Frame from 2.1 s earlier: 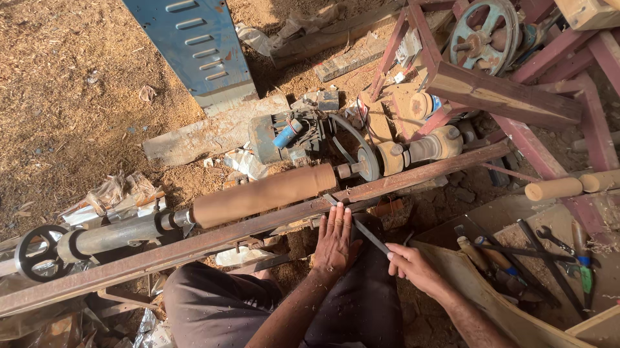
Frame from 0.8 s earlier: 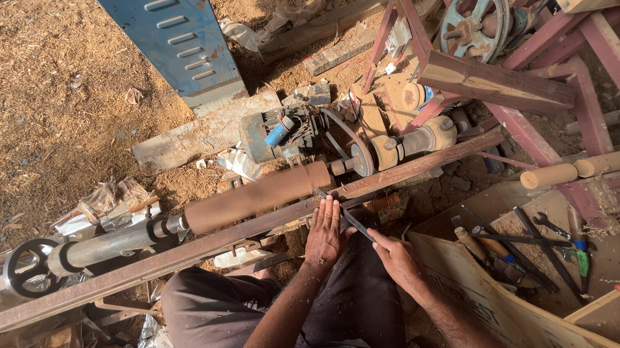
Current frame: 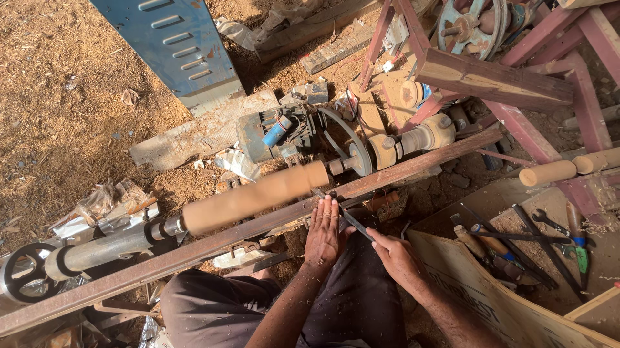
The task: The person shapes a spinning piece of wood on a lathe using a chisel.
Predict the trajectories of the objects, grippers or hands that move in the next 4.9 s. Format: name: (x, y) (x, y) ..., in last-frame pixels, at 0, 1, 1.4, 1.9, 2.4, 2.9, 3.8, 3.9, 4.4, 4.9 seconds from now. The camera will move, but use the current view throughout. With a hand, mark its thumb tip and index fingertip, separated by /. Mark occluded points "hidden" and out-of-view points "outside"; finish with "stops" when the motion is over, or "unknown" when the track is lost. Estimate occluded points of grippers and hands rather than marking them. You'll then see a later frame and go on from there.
dark flat metal chisel: (354, 222) (354, 219) (357, 216) (359, 213) (360, 211) (359, 211) (354, 216) stops
left hand: (354, 228)/(332, 200) (355, 223)/(332, 198) (357, 221)/(334, 196) (361, 219)/(337, 194) (364, 218)/(338, 194) (360, 219)/(335, 194) (354, 221)/(330, 196) stops
right hand: (374, 245)/(369, 230) (377, 239)/(373, 225) (380, 235)/(375, 222) (384, 233)/(379, 219) (387, 231)/(381, 217) (383, 230)/(378, 217) (376, 236)/(370, 222) stops

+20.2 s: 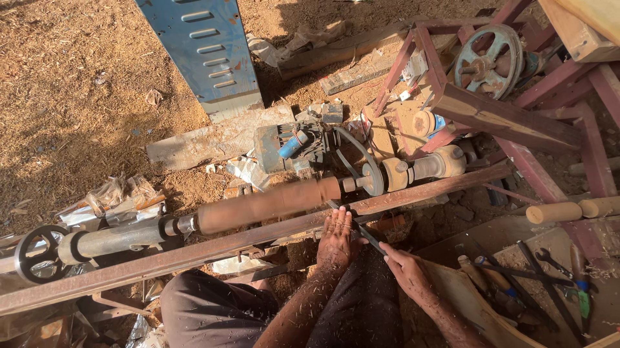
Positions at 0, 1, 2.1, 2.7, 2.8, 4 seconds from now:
dark flat metal chisel: (364, 233) (364, 234) (366, 236) (366, 234) (365, 233) (374, 241)
right hand: (387, 258)/(383, 243) (386, 260)/(381, 245) (387, 262)/(383, 247) (388, 258)/(384, 243) (387, 256)/(384, 241) (397, 267)/(395, 252)

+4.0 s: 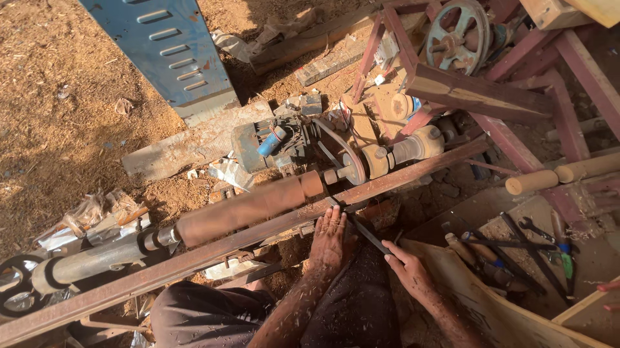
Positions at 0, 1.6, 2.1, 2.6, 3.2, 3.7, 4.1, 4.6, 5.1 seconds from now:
wooden-handled chisel with blue collar: (500, 272) (500, 272) (499, 272) (576, 263) (352, 263) (351, 261) (347, 255) stops
right hand: (388, 257)/(385, 242) (477, 265)/(493, 257) (482, 256)/(496, 238) (578, 253)/(589, 253) (366, 305)/(373, 287) (364, 284)/(357, 271) (353, 274)/(354, 254) stops

